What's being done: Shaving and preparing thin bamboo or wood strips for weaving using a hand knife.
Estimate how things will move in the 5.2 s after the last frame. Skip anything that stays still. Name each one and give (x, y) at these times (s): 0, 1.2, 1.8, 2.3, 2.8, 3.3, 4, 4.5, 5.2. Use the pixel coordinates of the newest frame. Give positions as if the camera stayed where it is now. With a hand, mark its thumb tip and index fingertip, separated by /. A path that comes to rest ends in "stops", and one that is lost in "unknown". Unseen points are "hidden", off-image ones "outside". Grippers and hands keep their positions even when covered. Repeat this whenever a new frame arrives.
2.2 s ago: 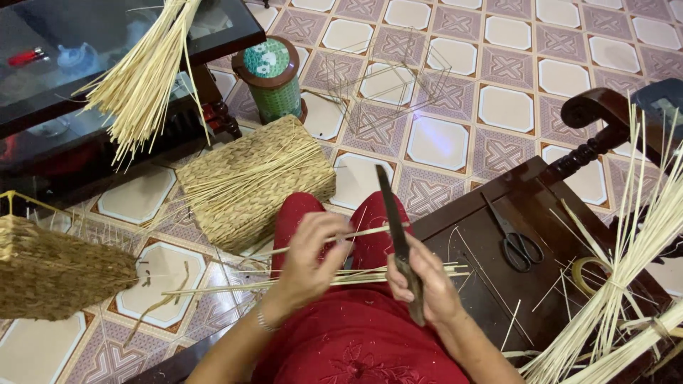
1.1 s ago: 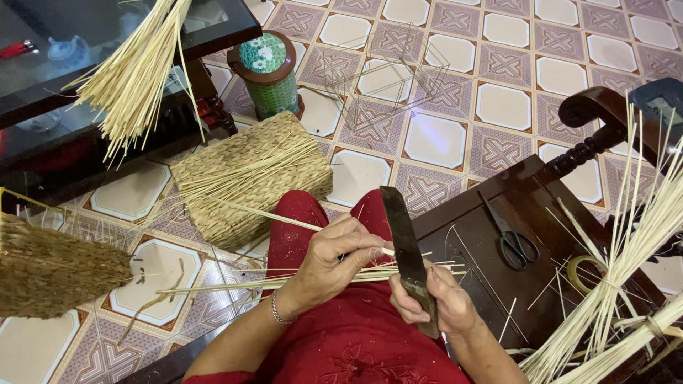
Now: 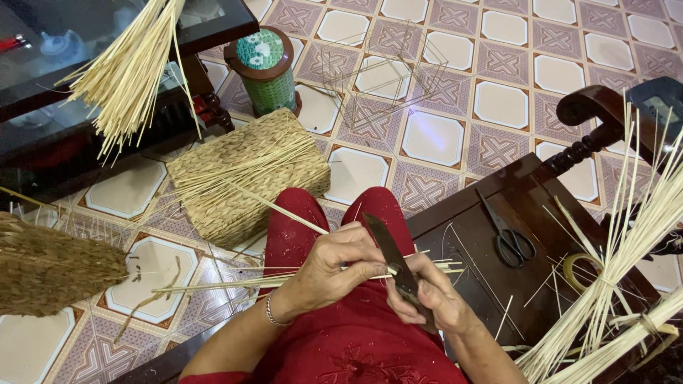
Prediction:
long dark-bladed knife: (400, 272) (419, 269) (413, 275) (407, 273) (395, 270) (435, 258) (438, 259) (403, 255) (395, 185)
long thin bamboo strip: (307, 223) (291, 230) (295, 227) (296, 235) (304, 247) (324, 238) (368, 242) (428, 255) (364, 250)
left hand: (383, 270)/(390, 265) (378, 263)/(382, 256) (377, 265)/(383, 257) (377, 264)/(381, 261) (377, 262)/(370, 241) (344, 245)/(346, 244) (334, 238)/(338, 236) (373, 248)/(374, 247) (385, 216)/(393, 224)
right hand: (427, 284)/(395, 280) (442, 284)/(396, 254) (442, 289)/(397, 285) (433, 285)/(396, 264) (419, 280)/(377, 259) (456, 270)/(411, 238) (457, 268)/(415, 248) (418, 257)/(386, 256) (408, 204)/(416, 173)

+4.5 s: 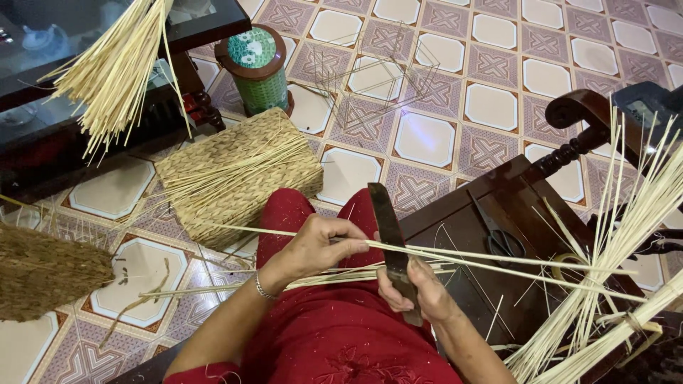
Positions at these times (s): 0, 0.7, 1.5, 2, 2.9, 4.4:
long dark-bladed knife: (394, 252) (385, 183) (544, 99) (550, 141) (360, 216) (397, 199)
long thin bamboo strip: (418, 252) (355, 248) (405, 211) (306, 248) (275, 218) (167, 201)
left hand: (364, 246)/(366, 244) (376, 214)/(384, 222) (314, 282)/(314, 289) (303, 254)/(307, 257) (285, 219)/(294, 213) (253, 172)/(254, 174)
right hand: (409, 254)/(377, 253) (398, 201)/(407, 170) (546, 123)/(578, 96) (563, 149)/(527, 178) (368, 235)/(367, 232) (395, 208)/(395, 189)

